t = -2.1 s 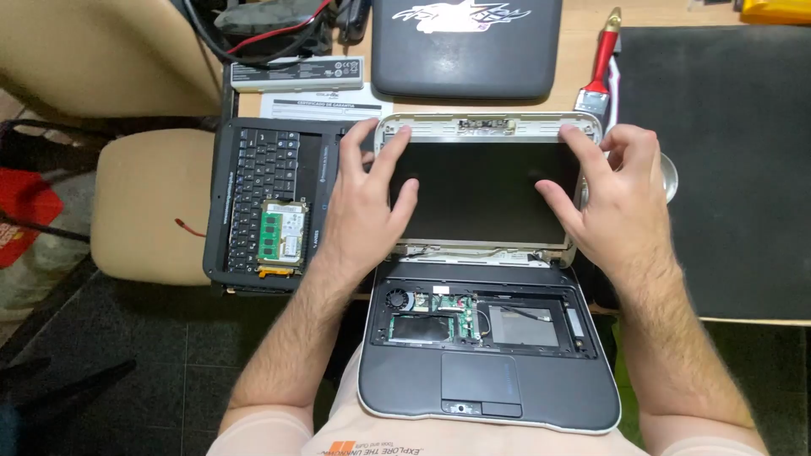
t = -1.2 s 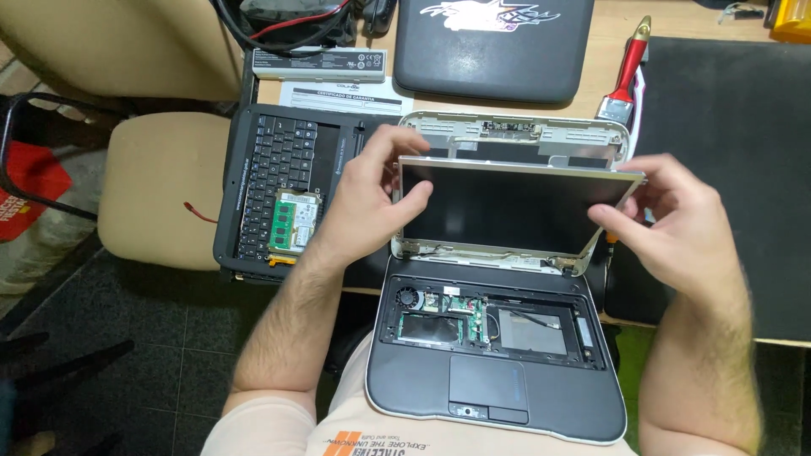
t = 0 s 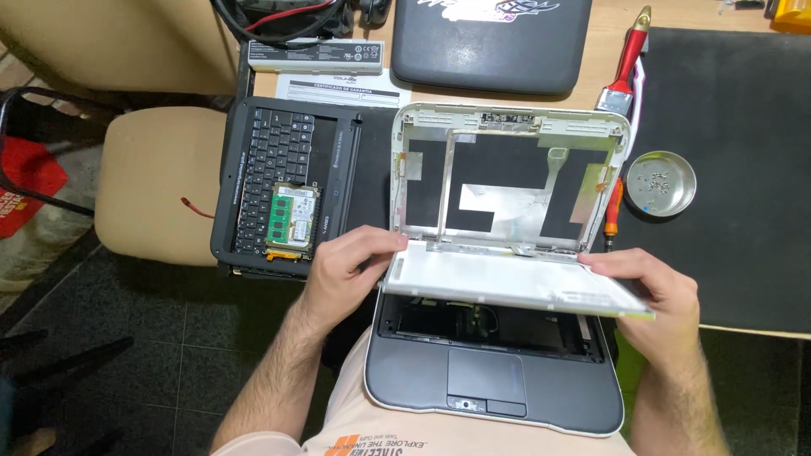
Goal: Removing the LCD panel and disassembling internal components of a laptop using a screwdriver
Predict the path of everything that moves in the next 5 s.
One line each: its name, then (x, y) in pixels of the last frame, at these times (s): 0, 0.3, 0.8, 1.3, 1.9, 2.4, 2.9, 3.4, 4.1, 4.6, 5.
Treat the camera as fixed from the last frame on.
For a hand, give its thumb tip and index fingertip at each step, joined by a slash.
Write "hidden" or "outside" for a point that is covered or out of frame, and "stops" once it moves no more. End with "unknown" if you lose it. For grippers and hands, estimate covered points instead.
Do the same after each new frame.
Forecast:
LCD panel: (507, 279) (498, 294) (490, 293) (488, 287) (490, 278) (490, 278) (490, 278) (490, 278) (501, 277) stops
orange-red screwdriver: (612, 215) (612, 215) (612, 215) (612, 215) (612, 215) (612, 211) (620, 238) (650, 236) (625, 221) (608, 218) (603, 217)
open laptop chassis with white lid: (494, 247) (494, 247) (494, 247) (494, 247) (494, 247) (495, 220) (491, 215) (499, 209) (508, 190) stops
left hand: (392, 253)/(404, 245) (393, 266)/(400, 255) (390, 263)/(398, 255) (385, 255)/(399, 249) (381, 237)/(384, 226) (396, 218)/(404, 197) (394, 208)/(410, 199) (405, 209)/(391, 167) (529, 237)/(508, 239) (521, 224)/(520, 224) (520, 226)/(519, 223)
right hand: (584, 292)/(593, 264) (587, 292)/(589, 274) (586, 279)/(579, 280) (584, 274)/(579, 270) (644, 235)/(641, 230) (601, 219)/(619, 217) (623, 257)/(631, 224) (637, 251)/(643, 223) (579, 235)/(642, 213) (566, 236)/(628, 202) (566, 236)/(622, 204)

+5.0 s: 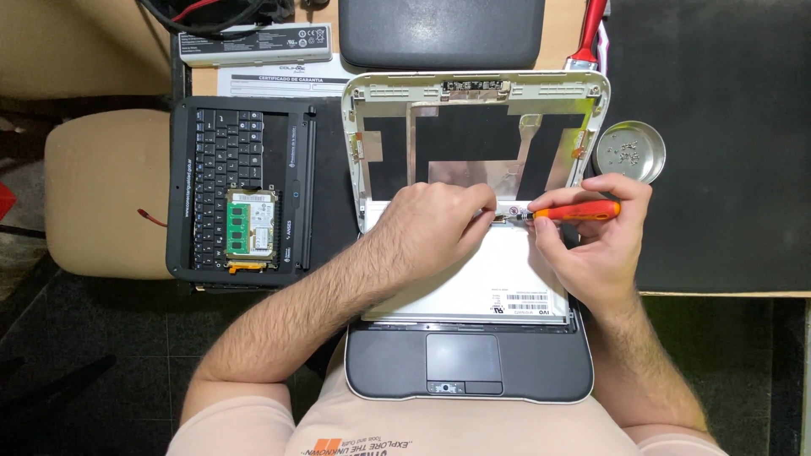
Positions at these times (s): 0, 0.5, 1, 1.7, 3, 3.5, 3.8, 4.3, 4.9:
orange-red screwdriver: (560, 213) (558, 213) (560, 217) (541, 219) (546, 221) (544, 223) (557, 228) (609, 226) (575, 225)
left hand: (488, 212)/(488, 208) (488, 213)/(488, 210) (487, 207)/(490, 201) (485, 208)/(488, 200) (487, 210)/(491, 202) (486, 208)/(492, 203) (487, 208)/(491, 202) (415, 221)/(419, 217) (362, 250)/(368, 249)
right hand: (537, 218)/(590, 180) (534, 219)/(582, 193) (536, 219)/(588, 202) (519, 222)/(561, 204) (525, 223)/(570, 210) (521, 224)/(563, 213) (528, 228)/(579, 216) (593, 239)/(612, 163) (555, 246)/(551, 240)

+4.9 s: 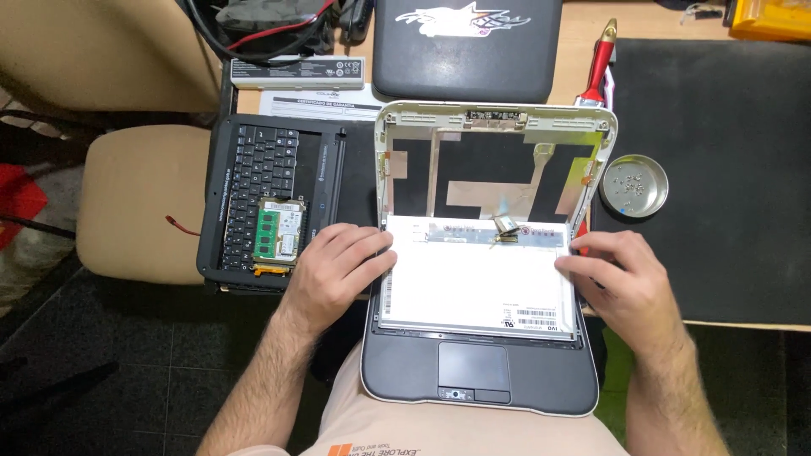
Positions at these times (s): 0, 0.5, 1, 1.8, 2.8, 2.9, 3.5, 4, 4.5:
LCD panel: (476, 275) (487, 232) (497, 245) outside outside outside (810, 140) stops
open laptop chassis with white lid: (482, 213) (482, 213) (482, 213) (503, 241) (519, 237) (517, 238) (496, 236) (482, 203) (481, 198)
left hand: (387, 257)/(392, 255) (380, 230)/(387, 240) (400, 234)/(410, 242) (366, 189)/(391, 192) (376, 186)/(391, 195) (374, 188)/(390, 192) (368, 192)/(387, 201) (369, 157)/(397, 154) (454, 221)/(442, 179)
right hand: (566, 265)/(563, 258) (581, 265)/(625, 196) (512, 329)/(502, 229) (746, 185)/outside (802, 140)/outside (806, 140)/outside (575, 288)/(578, 256) (548, 285)/(563, 238) (495, 244)/(523, 192)

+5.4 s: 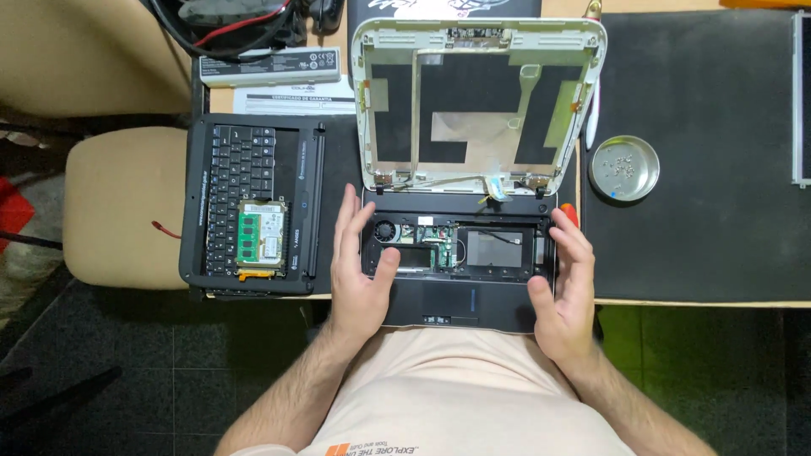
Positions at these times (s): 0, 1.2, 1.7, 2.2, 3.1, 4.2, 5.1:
orange-red screwdriver: (570, 218) (577, 234) (576, 286) (576, 293) (578, 304) (582, 318) (379, 208)
open laptop chassis with white lid: (461, 195) (465, 151) (465, 144) (464, 145) (466, 143) (465, 141) (450, 143)
left hand: (396, 249)/(374, 204) (438, 294)/(411, 204) (441, 280)/(409, 194) (440, 282)/(411, 198) (441, 281)/(413, 200) (440, 281)/(411, 198) (402, 280)/(371, 262)
right hand: (534, 279)/(551, 232) (575, 247)/(580, 237) (554, 290)/(584, 276) (551, 289)/(589, 286) (535, 298)/(549, 291) (547, 309)/(550, 312) (368, 222)/(372, 205)

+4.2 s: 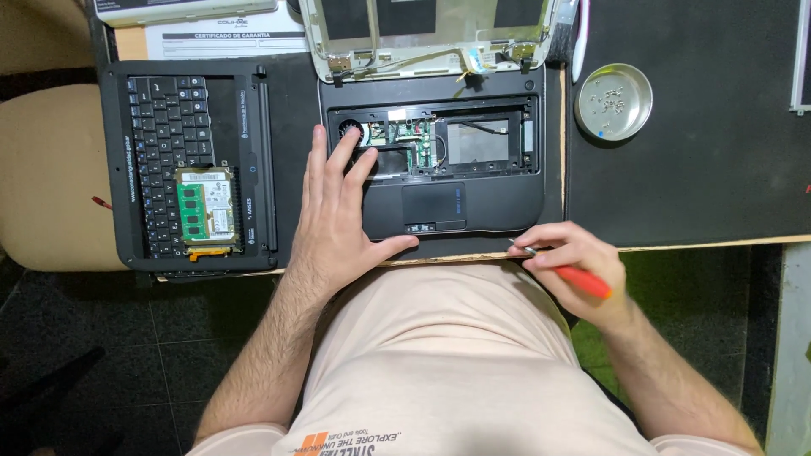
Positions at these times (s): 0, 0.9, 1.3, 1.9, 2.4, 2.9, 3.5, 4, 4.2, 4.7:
orange-red screwdriver: (566, 271) (337, 165) (328, 165) (300, 175) (293, 133) (314, 109) (277, 109) (482, 39) (614, 101) (609, 155)
open laptop chassis with white lid: (433, 76) (414, 80) (399, 78) (405, 80) (413, 77) (430, 73) (421, 67) (424, 66) (433, 69) (434, 76)
dark palmrest cover with touchpad: (437, 180) (437, 180) (437, 180) (437, 180) (437, 180) (437, 180) (437, 180) (437, 180) (446, 171) (480, 178)
left hand: (415, 241)/(375, 151) (373, 243)/(336, 227) (364, 239)/(330, 224) (361, 240)/(327, 226) (363, 234)/(324, 209) (386, 236)/(322, 181) (385, 238)/(321, 176) (393, 235)/(349, 181) (451, 245)/(438, 167) (487, 237)/(464, 169)
right hand: (529, 264)/(534, 267) (326, 182)/(329, 162) (320, 183)/(322, 160) (304, 197)/(303, 174) (289, 158)/(295, 131) (307, 132)/(321, 104) (281, 123)/(288, 102) (462, 54)/(459, 16) (600, 95)/(616, 88) (593, 142)/(619, 146)

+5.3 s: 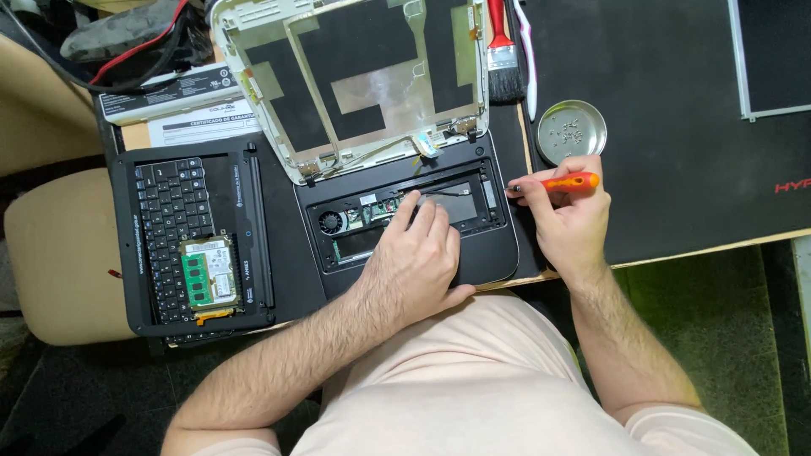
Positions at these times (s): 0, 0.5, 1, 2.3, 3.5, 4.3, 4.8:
orange-red screwdriver: (551, 185) (553, 167) (529, 193) hidden hidden (490, 177) (490, 177)
dark palmrest cover with touchpad: (412, 233) (410, 236) (410, 238) (409, 257) (389, 260) (72, 76) (98, 60)
left hand: (475, 291)/(442, 236) (477, 297)/(445, 236) (465, 295)/(445, 238) (360, 283)/(310, 227) (319, 301)/(327, 278) (63, 138)/(43, 132) (100, 126)/(70, 117)
right hand: (525, 176)/(556, 179) (528, 163)/(549, 164) (522, 204)/(534, 187) (465, 308)/(457, 236) (439, 317)/(447, 239) (190, 151)/(184, 65) (194, 135)/(184, 55)

